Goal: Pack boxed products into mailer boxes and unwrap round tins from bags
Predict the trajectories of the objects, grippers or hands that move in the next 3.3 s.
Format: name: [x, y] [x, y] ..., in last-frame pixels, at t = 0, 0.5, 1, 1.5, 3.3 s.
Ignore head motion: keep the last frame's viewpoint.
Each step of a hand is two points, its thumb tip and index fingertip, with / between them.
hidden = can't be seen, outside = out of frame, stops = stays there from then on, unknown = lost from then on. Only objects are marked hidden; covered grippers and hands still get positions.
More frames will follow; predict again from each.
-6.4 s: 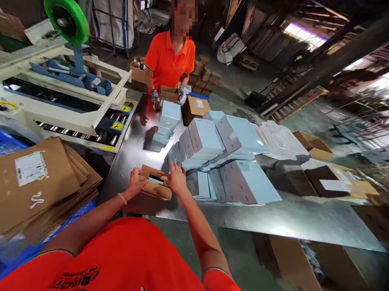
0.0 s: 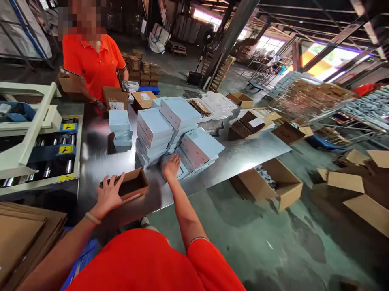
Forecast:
brown cardboard mailer box: [129, 186] [133, 189] [134, 192] [134, 188] [139, 187]
light blue product box: [174, 167] [164, 177] [135, 173] [134, 185] [137, 191]
left hand: [121, 197]/[124, 176] [126, 191]/[125, 175] [113, 179]/[108, 171] [115, 180]/[109, 177] [131, 196]/[132, 189]
right hand: [162, 164]/[168, 158] [171, 172]/[177, 158] [153, 181]/[156, 163] [153, 185]/[150, 167] [139, 195]/[133, 190]

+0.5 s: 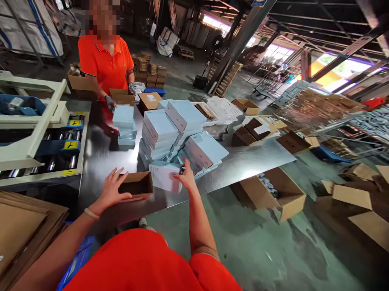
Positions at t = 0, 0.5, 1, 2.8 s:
light blue product box: [166, 177] [137, 171] [135, 183] [138, 189]
left hand: [127, 189]/[127, 173] [116, 175]/[110, 168] [117, 177]/[111, 174] [132, 194]/[133, 187]
right hand: [173, 172]/[179, 159] [155, 180]/[158, 163] [154, 185]/[153, 166] [140, 193]/[134, 188]

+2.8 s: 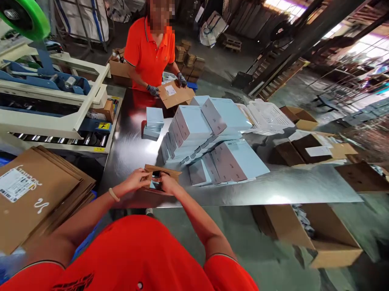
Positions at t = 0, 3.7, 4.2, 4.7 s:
brown cardboard mailer box: [159, 180] outside hidden hidden
brown cardboard mailer box: [32, 194] outside [12, 148] [129, 191]
left hand: [149, 185]/[150, 179] [12, 229]/[2, 231] [82, 185]/[63, 181] [135, 170]/[128, 177]
right hand: [156, 187]/[151, 180] [73, 176]/[74, 177] [132, 152]/[138, 153] [165, 181]/[161, 181]

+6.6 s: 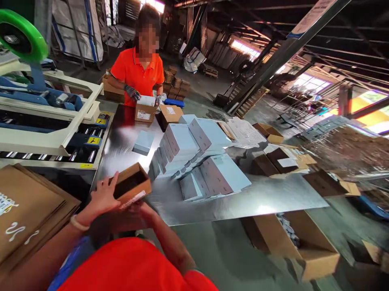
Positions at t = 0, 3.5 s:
brown cardboard mailer box: [129, 187] [145, 191]
light blue product box: [190, 187] [143, 185]
left hand: [118, 202]/[116, 177] [139, 184]/[134, 181]

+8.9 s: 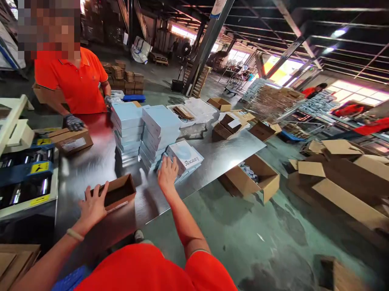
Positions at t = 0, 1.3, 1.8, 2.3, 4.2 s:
brown cardboard mailer box: [117, 195] hidden hidden [121, 198] [125, 192]
light blue product box: [185, 155] [183, 159] [180, 163] [180, 165] hidden
right hand: [154, 172]/[157, 162] [179, 175]/[184, 156] [183, 161]/[191, 157] [186, 171]/[190, 155] [136, 203]/[136, 183]

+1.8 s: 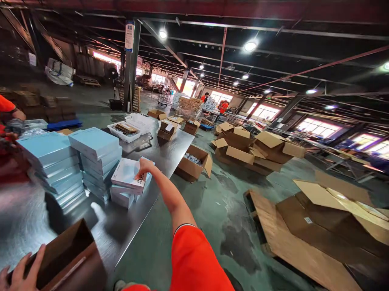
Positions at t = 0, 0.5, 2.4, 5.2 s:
brown cardboard mailer box: hidden [68, 254] [74, 242] hidden
right hand: [134, 172]/[139, 165] [137, 179]/[137, 164] [95, 246]/[88, 222] [84, 232]/[74, 233]

